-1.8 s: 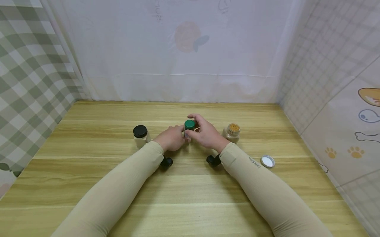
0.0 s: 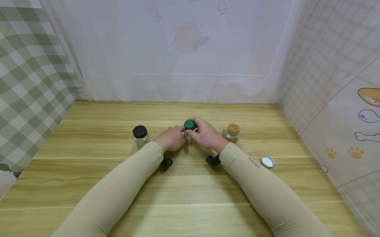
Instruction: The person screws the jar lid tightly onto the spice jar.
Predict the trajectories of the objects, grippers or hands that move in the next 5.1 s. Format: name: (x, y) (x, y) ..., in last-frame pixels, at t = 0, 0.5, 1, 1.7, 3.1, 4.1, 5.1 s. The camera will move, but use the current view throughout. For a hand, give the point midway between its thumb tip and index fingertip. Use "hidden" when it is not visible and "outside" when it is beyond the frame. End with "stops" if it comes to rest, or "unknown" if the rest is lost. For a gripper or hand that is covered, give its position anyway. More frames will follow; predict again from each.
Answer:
right hand: (190, 127) (190, 127) (189, 128) (189, 128) (189, 128) (191, 121) (242, 114)

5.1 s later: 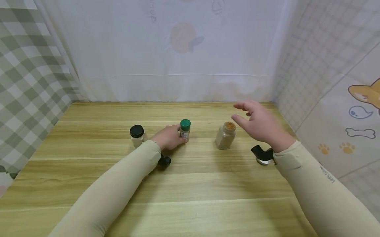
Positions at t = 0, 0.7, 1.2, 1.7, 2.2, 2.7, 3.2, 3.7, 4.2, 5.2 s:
silver metal jar lid: (263, 161) (263, 161) (263, 158) (263, 157) (263, 157) (262, 156) (262, 157) (262, 157) (262, 157) (261, 145)
left hand: (190, 135) (190, 129) (195, 116) (218, 126) (228, 131) stops
right hand: (237, 112) (261, 151) (267, 161) (269, 162) (268, 162) (268, 163) (268, 163) (267, 164) (267, 164) (264, 148)

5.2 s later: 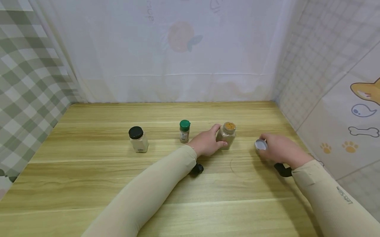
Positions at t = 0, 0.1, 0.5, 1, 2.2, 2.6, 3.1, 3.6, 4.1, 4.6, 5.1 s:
silver metal jar lid: (261, 145) (261, 144) (257, 140) (252, 133) (243, 127) (242, 127) (241, 126) (241, 125) (240, 124) (239, 124) (237, 124)
right hand: (265, 148) (265, 147) (261, 143) (256, 137) (246, 131) (245, 131) (245, 129) (244, 128) (244, 127) (242, 127) (241, 127)

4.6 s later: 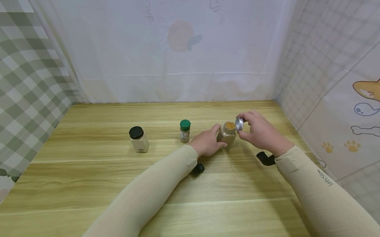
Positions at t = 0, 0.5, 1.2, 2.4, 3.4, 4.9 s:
silver metal jar lid: (239, 124) (237, 124) (236, 124) (231, 124) stops
right hand: (243, 126) (241, 126) (239, 126) (235, 127) stops

